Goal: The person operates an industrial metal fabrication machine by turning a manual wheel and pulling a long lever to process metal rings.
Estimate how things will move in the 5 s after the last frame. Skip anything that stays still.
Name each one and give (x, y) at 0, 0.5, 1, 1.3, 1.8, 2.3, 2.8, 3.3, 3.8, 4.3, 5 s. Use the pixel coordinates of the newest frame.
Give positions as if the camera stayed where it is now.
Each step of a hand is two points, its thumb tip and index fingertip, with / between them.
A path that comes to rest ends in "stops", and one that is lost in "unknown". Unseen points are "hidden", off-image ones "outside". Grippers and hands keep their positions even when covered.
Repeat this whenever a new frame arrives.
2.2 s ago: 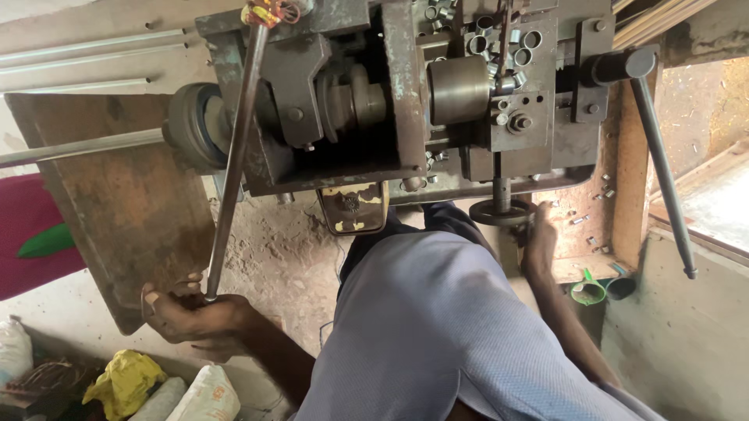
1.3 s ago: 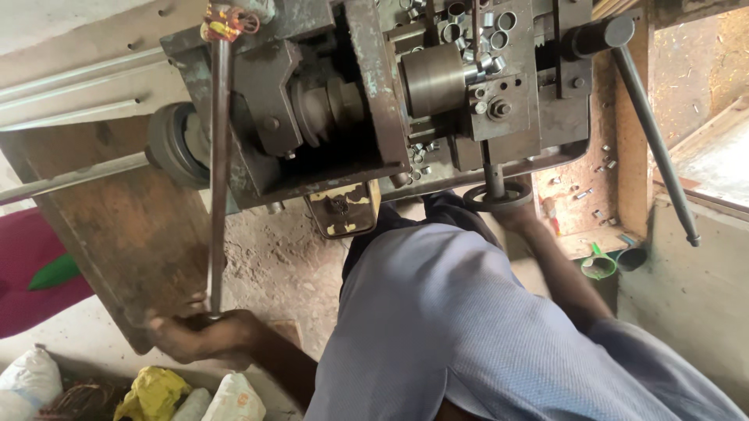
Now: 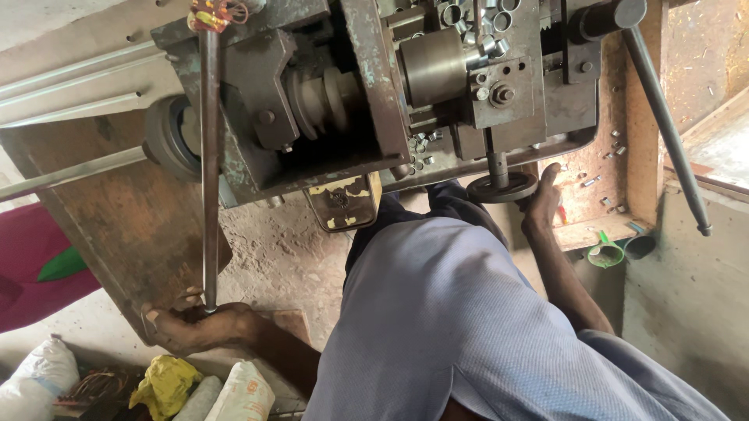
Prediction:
left hand: (155, 316)/(154, 299) (155, 317)/(162, 292) (207, 301)/(181, 319) (149, 320)/(162, 299) (153, 318)/(147, 295) (157, 313)/(157, 297) (154, 313)/(159, 292) (203, 299)/(173, 317) (158, 315)/(171, 295) (154, 311)/(154, 297) (158, 312)/(158, 291)
right hand: (559, 168)/(518, 182) (490, 191)/(491, 191) (497, 187)/(488, 185) (481, 209)/(481, 216) (530, 177)/(506, 177) (557, 167)/(515, 180) (460, 195)/(469, 195) (496, 190)/(491, 187) (517, 192)/(511, 185) (557, 168)/(518, 177) (531, 176)/(513, 197)

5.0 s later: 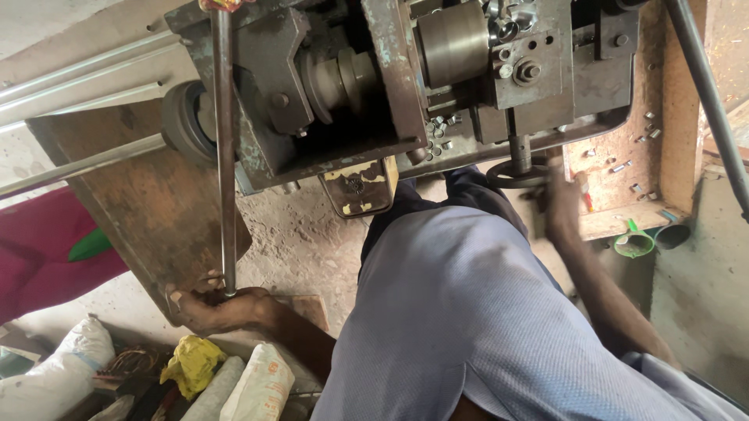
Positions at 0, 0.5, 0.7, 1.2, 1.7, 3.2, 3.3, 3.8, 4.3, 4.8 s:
left hand: (178, 297)/(177, 277) (179, 302)/(174, 281) (210, 284)/(185, 300) (171, 299)/(172, 280) (174, 295)/(174, 280) (219, 304)/(183, 285) (175, 298)/(176, 280) (171, 298)/(169, 279) (173, 296)/(171, 281) (178, 296)/(170, 281)
right hand: (555, 163)/(535, 185) (517, 204)/(507, 212) (509, 178)/(504, 176) (544, 178)/(534, 174) (585, 154)/(544, 164) (515, 176)/(508, 171) (492, 190)/(487, 185) (506, 190)/(497, 199) (584, 152)/(542, 172) (518, 176)/(517, 211)

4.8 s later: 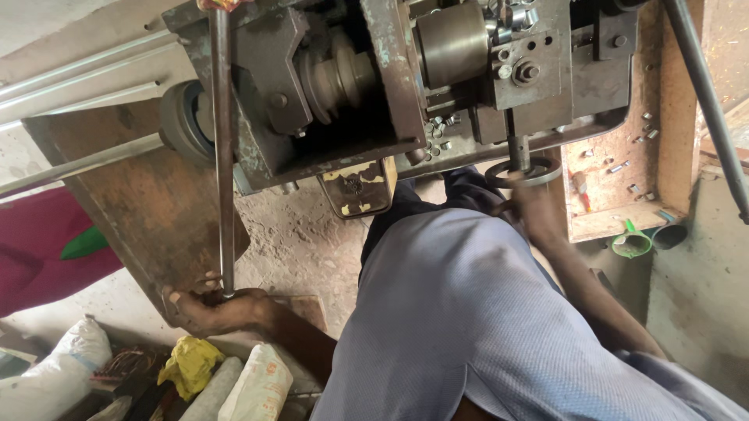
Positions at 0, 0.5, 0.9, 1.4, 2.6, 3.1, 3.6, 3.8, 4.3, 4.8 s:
left hand: (178, 295)/(169, 280) (182, 300)/(178, 282) (172, 296)/(170, 280) (173, 297)/(167, 280) (182, 305)/(176, 278) (215, 287)/(188, 304) (208, 290)/(174, 296) (174, 305)/(177, 284) (175, 305)/(172, 288) (176, 302)/(188, 286)
right hand: (519, 176)/(518, 211) (488, 198)/(484, 206) (485, 195)/(494, 198) (508, 192)/(500, 194) (532, 174)/(525, 179) (512, 175)/(509, 165) (505, 181)/(507, 177) (528, 178)/(530, 168) (587, 155)/(539, 168) (481, 178)/(484, 173)

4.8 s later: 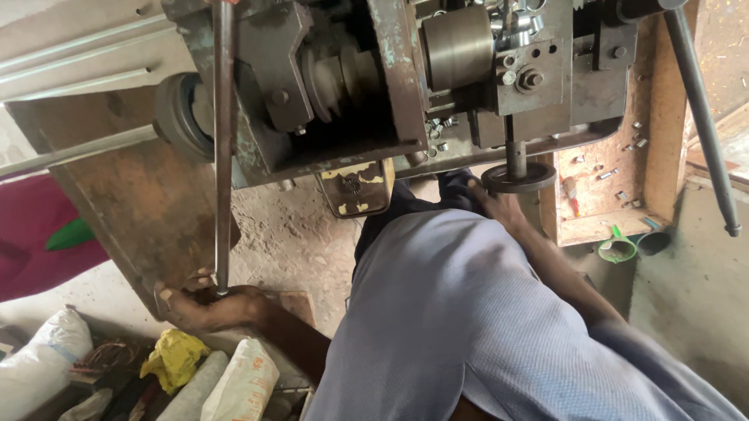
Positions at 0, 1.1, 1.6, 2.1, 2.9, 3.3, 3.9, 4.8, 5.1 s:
left hand: (168, 294)/(180, 278) (161, 296)/(165, 277) (165, 295)/(162, 282) (164, 295)/(156, 280) (208, 275)/(169, 297) (161, 301)/(158, 279) (160, 296)/(151, 281) (167, 296)/(157, 280) (166, 294)/(157, 281)
right hand: (479, 178)/(482, 173) (520, 181)/(523, 174) (574, 160)/(535, 169) (580, 159)/(531, 170) (493, 188)/(495, 182) (488, 200)/(487, 199) (569, 165)/(535, 169) (504, 190)/(508, 184) (540, 193)/(535, 190)

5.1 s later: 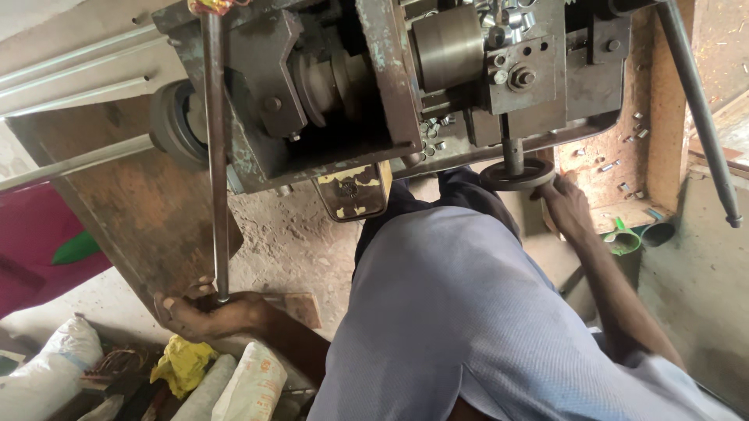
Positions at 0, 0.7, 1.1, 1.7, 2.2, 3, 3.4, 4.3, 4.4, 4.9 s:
long steel lever: (217, 153) (214, 157) (214, 157) (215, 155) (216, 153) (216, 157) (216, 156) (223, 154) (237, 160) (246, 164)
left hand: (170, 303)/(161, 290) (165, 307)/(158, 291) (169, 306)/(160, 286) (167, 303)/(160, 290) (170, 301)/(164, 285) (172, 307)/(164, 289) (168, 304)/(163, 289) (204, 302)/(190, 285) (223, 303)/(215, 287) (274, 275)/(266, 266)
right hand: (539, 187)/(534, 184) (519, 197)/(513, 202) (529, 174)/(513, 182) (579, 151)/(532, 164) (474, 183)/(480, 179) (485, 196)/(489, 192) (488, 194)/(490, 190) (521, 200)/(523, 187) (492, 199)/(492, 192) (521, 189)/(537, 185)

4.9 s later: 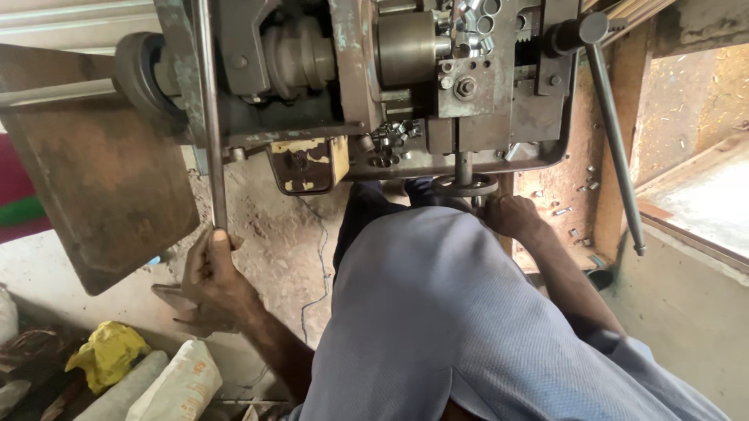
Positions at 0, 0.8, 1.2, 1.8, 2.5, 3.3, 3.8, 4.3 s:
long steel lever: (212, 115) (220, 117) (224, 118) (223, 115) (228, 123) (228, 128) stops
left hand: (218, 235)/(211, 226) (231, 233)/(227, 220) (234, 232)/(230, 221) (234, 219)/(231, 208) (238, 218)/(237, 209) stops
right hand: (481, 207)/(496, 207) (513, 36)/outside (479, 38)/outside outside (484, 13)/outside (473, 13)/(472, 0) outside (467, 16)/outside

